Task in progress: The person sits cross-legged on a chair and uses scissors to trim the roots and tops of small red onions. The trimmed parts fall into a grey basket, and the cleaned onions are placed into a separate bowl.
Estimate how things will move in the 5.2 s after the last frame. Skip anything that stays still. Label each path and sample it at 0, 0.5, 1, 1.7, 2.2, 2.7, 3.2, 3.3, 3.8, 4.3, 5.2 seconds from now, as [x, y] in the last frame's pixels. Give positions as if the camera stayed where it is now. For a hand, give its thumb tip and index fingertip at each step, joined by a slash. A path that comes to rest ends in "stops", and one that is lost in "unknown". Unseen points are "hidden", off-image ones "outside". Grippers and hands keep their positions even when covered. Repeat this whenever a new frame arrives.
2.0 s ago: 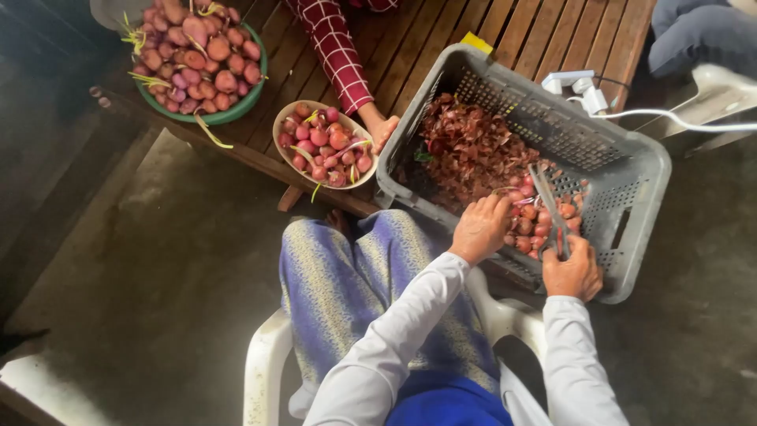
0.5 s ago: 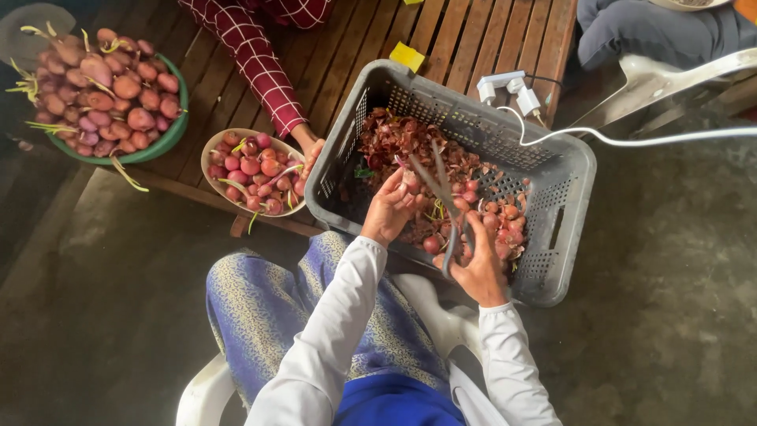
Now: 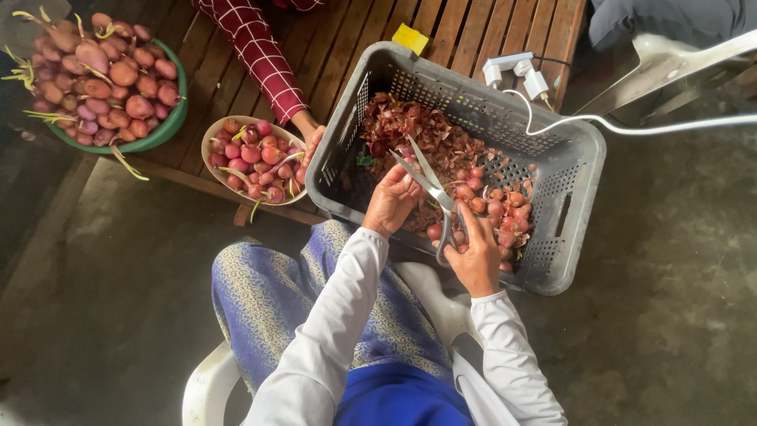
grey-handled metal scissors: [445, 201] [441, 200] [449, 199] [453, 200] [461, 231] [461, 230] [448, 233] [446, 233] [447, 232] [441, 233] [446, 229]
left hand: [412, 176]/[412, 160] [411, 178]/[410, 164] [411, 178]/[411, 160] [411, 175]/[417, 166] [395, 167]/[413, 161] stops
right hand: [434, 243]/[461, 204] [431, 244]/[456, 205] [435, 236]/[461, 203] [444, 239]/[468, 208] [456, 279]/[484, 243] [459, 273]/[480, 241] [444, 279]/[466, 248] [439, 279]/[462, 248] [442, 279]/[469, 246] [433, 274]/[454, 246] [442, 273]/[466, 242]

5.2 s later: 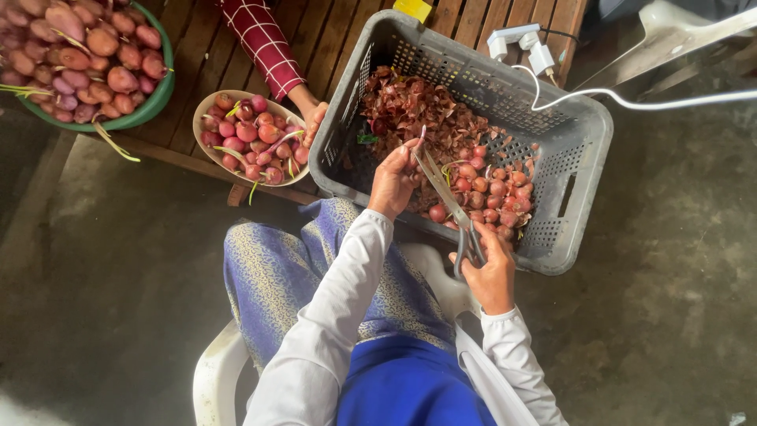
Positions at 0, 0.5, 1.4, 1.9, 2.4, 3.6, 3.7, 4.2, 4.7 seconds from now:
grey-handled metal scissors: [455, 211] [454, 212] [462, 211] [460, 211] [467, 207] [467, 210] stops
left hand: [407, 147]/[415, 141] [408, 152]/[413, 143] [422, 163]/[413, 141] [423, 165]/[415, 142] [422, 168]/[413, 146] [422, 168]/[409, 147] [424, 169]/[411, 149] [427, 174]/[420, 151] [413, 167]/[422, 147]
right hand: [451, 255]/[475, 224] [449, 258]/[473, 225] [449, 254]/[477, 222] [455, 252]/[479, 222] [463, 247]/[484, 220] [471, 244]/[486, 221] [473, 245]/[486, 220] [476, 248]/[495, 222] [456, 255]/[489, 213]

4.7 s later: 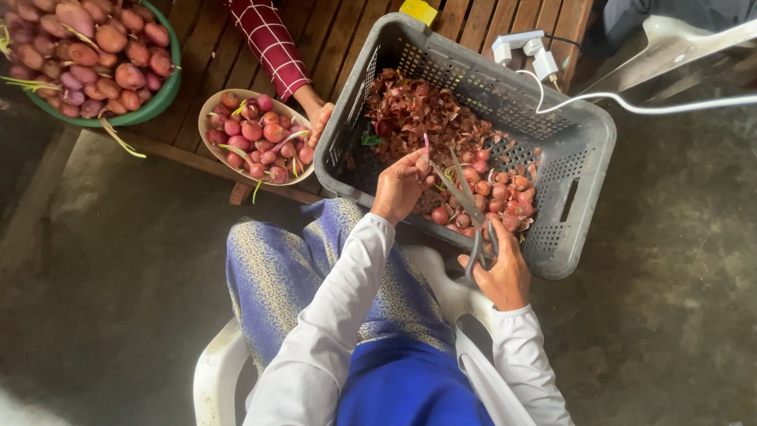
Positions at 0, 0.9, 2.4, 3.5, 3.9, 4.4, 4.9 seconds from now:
grey-handled metal scissors: [475, 214] [459, 205] hidden [490, 206] stops
small red onion with purple stem: [423, 163] [425, 162] [442, 170] [445, 172] [443, 168] stops
left hand: [418, 168]/[427, 149] [419, 163]/[428, 146] [436, 178]/[441, 156] [434, 169]/[440, 160] stops
right hand: [459, 257]/[492, 216] [463, 224]/[464, 202] [449, 169]/[450, 167] [452, 173]/[453, 174] [448, 172]/[448, 173] [453, 172]/[452, 174] [445, 168]/[457, 165]

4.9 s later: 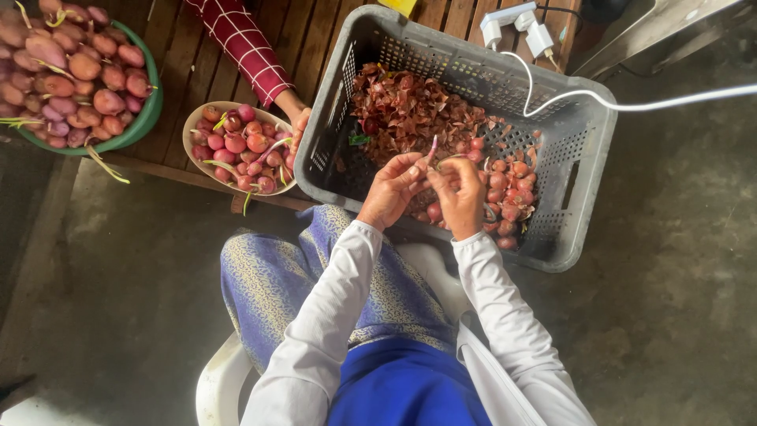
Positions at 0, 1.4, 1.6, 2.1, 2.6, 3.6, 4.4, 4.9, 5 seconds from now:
left hand: [417, 167]/[420, 155] [417, 168]/[420, 156] [418, 168]/[420, 156] [419, 169]/[416, 163] [425, 171]/[419, 166] [408, 163]/[414, 177] [420, 168]/[419, 167] [407, 165]/[410, 169] [419, 166]/[416, 166]
right hand: [428, 168]/[440, 163] [414, 183]/[425, 173] [414, 184]/[427, 171] [421, 182]/[431, 162] [429, 182]/[433, 161] [430, 180]/[430, 160] [426, 183]/[429, 162] [441, 173]/[434, 161] [438, 175]/[432, 161]

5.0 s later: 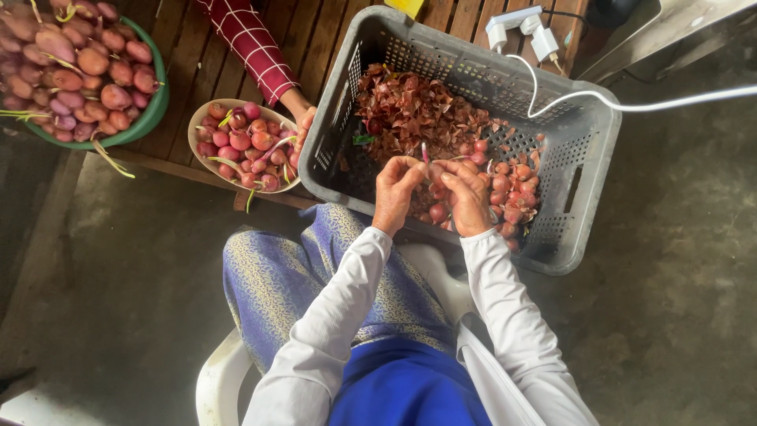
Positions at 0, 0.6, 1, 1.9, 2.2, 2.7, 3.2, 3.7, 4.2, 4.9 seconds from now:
small red onion with purple stem: [434, 173] [433, 174] [431, 176] [434, 176] [438, 178] [436, 178] [434, 179] [421, 179] [418, 181] [419, 186]
left hand: [424, 165]/[421, 165] [421, 167]/[421, 170] [420, 167]/[418, 173] [436, 173]/[426, 169] [432, 172]/[427, 169] [429, 179]/[428, 167] [428, 173]/[427, 165] [427, 189]/[423, 164] [424, 193]/[422, 169] [433, 205]/[432, 179]
right hand: [443, 174]/[437, 160] [441, 169]/[432, 163] [438, 177]/[431, 175] [438, 178]/[430, 174] [445, 173]/[441, 177] [444, 172]/[437, 176] [438, 171]/[436, 171] [426, 190]/[425, 173] [421, 191]/[420, 184] [426, 187]/[425, 182]

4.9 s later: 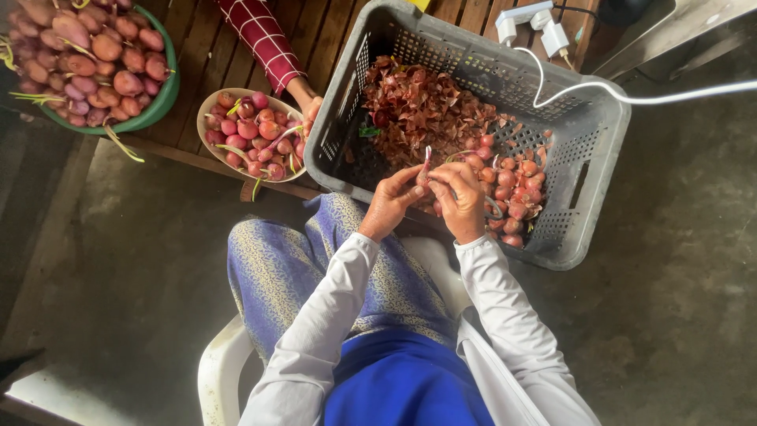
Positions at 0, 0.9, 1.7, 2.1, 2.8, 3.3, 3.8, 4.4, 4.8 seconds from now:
left hand: [437, 197]/[436, 171] [417, 184]/[423, 166] [413, 181]/[420, 164] [427, 186]/[431, 166] [425, 189]/[430, 170] [427, 185]/[431, 172] [422, 182]/[427, 167] [406, 175]/[415, 159] [418, 181]/[417, 162]
right hand: [430, 179]/[430, 174] [443, 176]/[442, 176] [439, 176]/[440, 178] [435, 175]/[436, 174] [434, 175]/[433, 176] [437, 175]/[436, 179] [430, 174]/[438, 171] [452, 167]/[448, 181] [421, 179]/[427, 171]

